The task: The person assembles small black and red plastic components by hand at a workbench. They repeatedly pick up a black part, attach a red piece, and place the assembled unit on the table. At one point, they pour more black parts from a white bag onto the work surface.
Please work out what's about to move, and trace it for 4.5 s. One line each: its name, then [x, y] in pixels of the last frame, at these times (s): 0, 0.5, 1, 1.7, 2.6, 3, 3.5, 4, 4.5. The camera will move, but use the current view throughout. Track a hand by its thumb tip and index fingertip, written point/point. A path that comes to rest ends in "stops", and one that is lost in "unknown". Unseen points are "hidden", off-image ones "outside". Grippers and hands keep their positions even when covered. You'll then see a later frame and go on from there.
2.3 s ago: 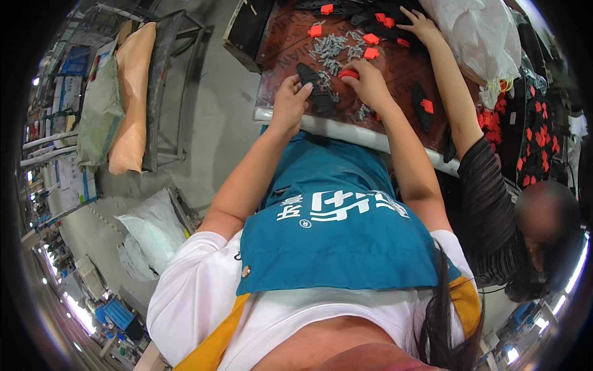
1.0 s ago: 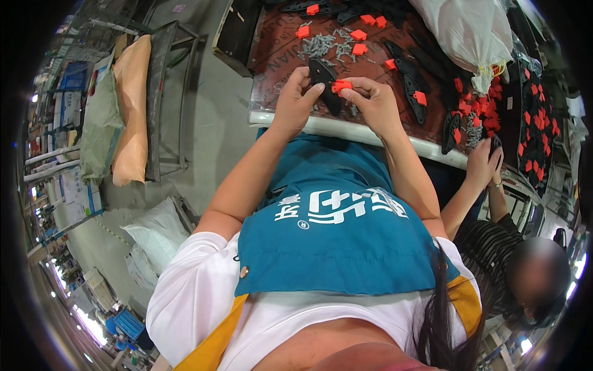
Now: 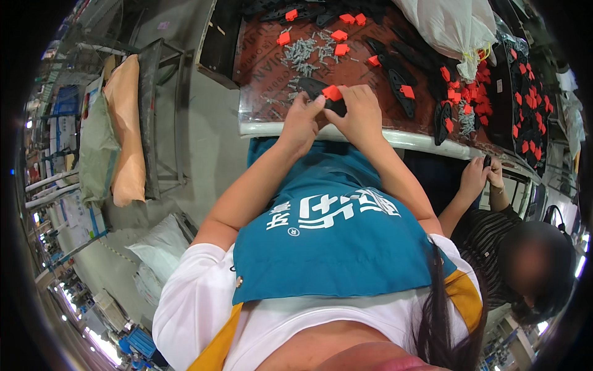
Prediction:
black plastic plate: [322, 96] [404, 88] [403, 94] stops
black plastic plate: hidden hidden [406, 58] [314, 106] [305, 101] [310, 100] [312, 99] [308, 102] [301, 100]
red plastic clip: [332, 93] [411, 90] stops
left hand: [322, 96]/[321, 90] [317, 98]/[312, 91] [305, 99]/[305, 92] [302, 95]/[322, 89] [302, 99]/[303, 97] [308, 101]/[308, 96] [311, 99]/[312, 94] [307, 99]/[306, 95] [297, 99]/[296, 95]
right hand: [330, 109]/[341, 88] [400, 90]/[421, 83] [417, 69]/[419, 60] [344, 100]/[330, 97] [325, 98]/[323, 94] [327, 99]/[326, 95] [328, 99]/[326, 97] [324, 95]/[324, 92] [361, 57]/[364, 54]

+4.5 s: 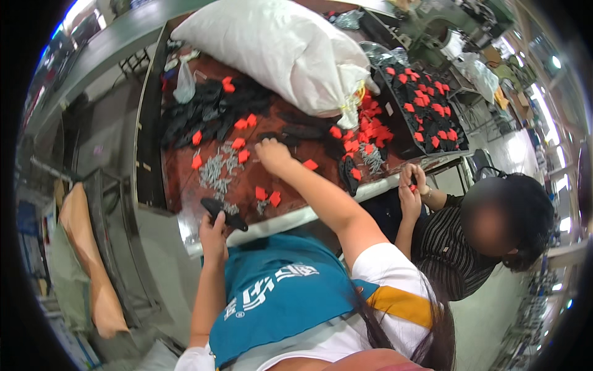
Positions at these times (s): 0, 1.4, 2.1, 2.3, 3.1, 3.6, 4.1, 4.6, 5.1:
black plastic plate: [224, 213] [222, 213] [222, 212] [222, 212] [227, 214] [227, 216] [229, 207] [289, 165] [300, 174]
red plastic clip: [309, 164] [246, 196] [246, 196] [246, 197] [244, 205] [242, 208] [239, 201] [296, 161] [301, 163]
left hand: [221, 214]/[220, 211] [226, 210]/[223, 202] [225, 208]/[223, 198] [223, 207]/[222, 197] [232, 213]/[231, 204] [230, 212]/[230, 203] [226, 210]/[230, 202] [232, 214]/[232, 205] [221, 214]/[221, 208]
right hand: [261, 154]/[263, 151] [249, 201]/[247, 193] [251, 199]/[247, 192] [251, 201]/[248, 194] [249, 209]/[246, 201] [245, 209]/[242, 203] [242, 209]/[246, 186] [292, 173]/[302, 157] [287, 139]/[288, 129]

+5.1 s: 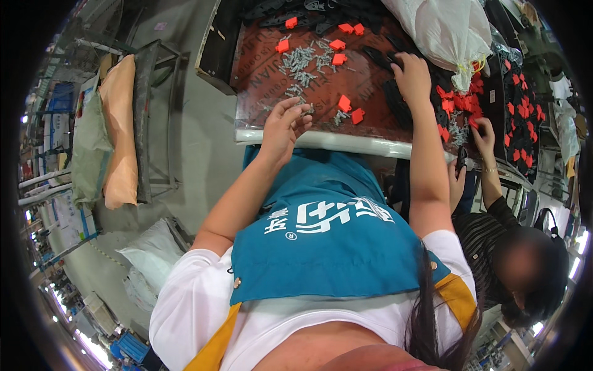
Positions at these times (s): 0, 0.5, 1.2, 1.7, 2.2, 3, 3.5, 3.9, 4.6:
black plastic plate: [379, 59] [380, 57] [288, 107] [301, 110] [304, 105] [284, 101] [293, 100] [293, 102] [299, 100]
red plastic clip: [339, 58] [339, 58] [339, 58] [339, 58] [339, 58] [344, 69] [323, 89] [319, 93] [318, 97]
small metal spring: hidden hidden [353, 68] [312, 105] [314, 100] [308, 96] [304, 94] [305, 96] hidden
left hand: [297, 107]/[297, 101] [298, 105]/[301, 100] [290, 103]/[291, 99] [301, 110]/[301, 101] [305, 108]/[303, 99] [284, 99]/[284, 92] [290, 100]/[290, 90] [295, 100]/[293, 91] [300, 104]/[301, 94]
right hand: [394, 65]/[399, 57] [385, 65]/[389, 59] [352, 70]/[357, 62] [319, 107]/[316, 103] [316, 104]/[318, 102] [342, 77]/[342, 67] [329, 88]/[324, 76] [322, 97]/[318, 87] [321, 101]/[316, 91]

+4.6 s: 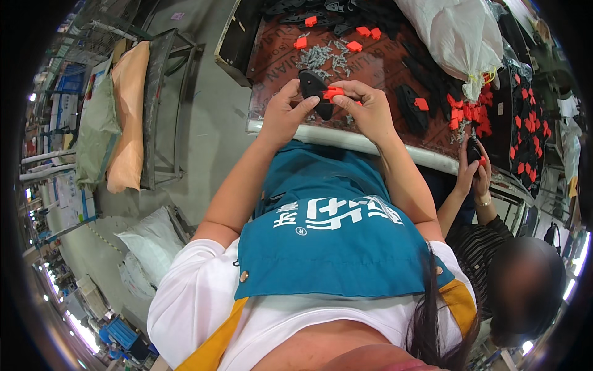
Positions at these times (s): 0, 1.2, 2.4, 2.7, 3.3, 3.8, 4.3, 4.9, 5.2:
black plastic plate: [316, 94] [361, 107] [400, 107] stops
black plastic plate: hidden hidden [417, 65] [411, 51] [301, 107] [317, 88] [323, 93] [313, 95] [321, 95]
red plastic clip: [333, 94] [365, 107] [402, 110] stops
red plastic clip: [357, 104] [357, 104] [357, 104] [357, 104] [357, 104] hidden hidden [359, 94] [345, 88]
left hand: [315, 99]/[316, 89] [342, 113]/[341, 103] [321, 108]/[326, 103] [322, 108]/[330, 107] [295, 96]/[305, 98] [313, 87]/[313, 83] [322, 92]/[318, 89] [312, 93]/[310, 91] [322, 93]/[317, 89]
right hand: [336, 97]/[332, 88] [360, 120]/[373, 104] [424, 82]/[427, 72] [406, 67]/[416, 55] [399, 65]/[404, 60] [335, 90]/[332, 86] [340, 90]/[338, 86] [349, 98]/[356, 89] [351, 88]/[350, 89]

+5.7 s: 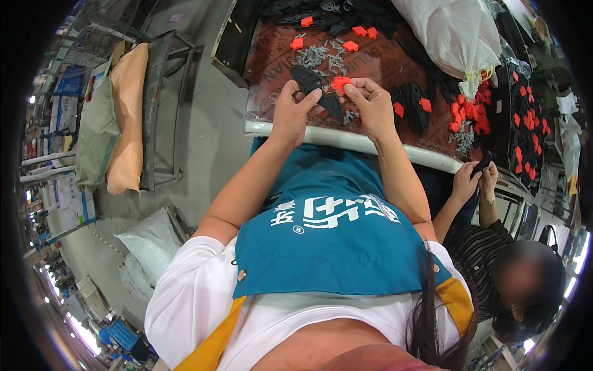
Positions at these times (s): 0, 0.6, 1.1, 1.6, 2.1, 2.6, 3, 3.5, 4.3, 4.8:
black plastic plate: [316, 90] [320, 94] [327, 111] [331, 100] [398, 105] [397, 109] stops
black plastic plate: hidden hidden hidden hidden hidden hidden [416, 71] [316, 114] [320, 95] [323, 98]
red plastic clip: [341, 84] [337, 93] [331, 114] [340, 102] [400, 111] [401, 116] stops
left hand: [317, 90]/[312, 84] [323, 97]/[324, 86] [325, 113]/[331, 102] [330, 102]/[338, 104] [339, 112]/[343, 106] [316, 108]/[323, 105] [327, 103]/[334, 101] [316, 105]/[323, 105] [317, 94]/[318, 89] [325, 101]/[323, 94]
right hand: [347, 86]/[344, 84] [341, 100]/[339, 92] [336, 116]/[336, 110] [335, 118]/[347, 102] [387, 117]/[406, 118] [424, 92]/[439, 91] [425, 74]/[415, 80] [380, 78]/[378, 63] [340, 91]/[344, 83] [335, 96]/[334, 95]

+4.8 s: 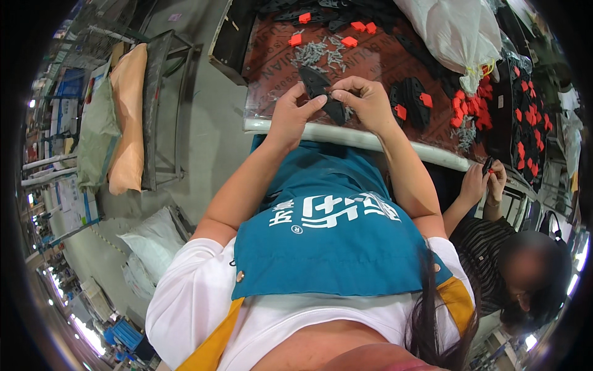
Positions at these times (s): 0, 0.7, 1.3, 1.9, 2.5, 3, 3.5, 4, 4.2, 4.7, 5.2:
black plastic plate: [322, 95] [317, 95] [319, 95] [324, 95] [327, 99] [325, 89] [353, 103] [397, 107] stops
red plastic clip: [367, 110] [368, 109] [362, 93] [350, 96] [344, 100] [341, 90] [359, 105] [403, 110] stops
pile of black plastic plates: [322, 10] [322, 10] [322, 10] [322, 10] [322, 10] [322, 10] [322, 10] [322, 10] [322, 10] [317, 22] [337, 58]
small clear plastic bag: hidden hidden hidden hidden hidden hidden hidden outside outside outside [346, 2]
red plastic clip: [304, 18] [304, 18] [304, 18] [304, 18] [304, 18] [304, 18] [304, 18] [304, 18] [304, 18] [304, 18] [326, 60]
left hand: [324, 97]/[322, 90] [318, 95]/[316, 91] [320, 94]/[319, 90] [326, 98]/[325, 91] [325, 105]/[327, 96] [323, 96]/[328, 95] [336, 111]/[341, 109] [321, 84]/[325, 77] [296, 36]/[290, 27] outside [335, 15]/[323, 8]
right hand: [334, 92]/[333, 91] [367, 116]/[369, 102] [355, 96]/[351, 83] [350, 97]/[345, 91] [343, 104]/[342, 97] [334, 105]/[350, 85] [355, 115]/[372, 105] [398, 108]/[419, 106] [387, 50]/[399, 41] outside [354, 30]/[348, 16]

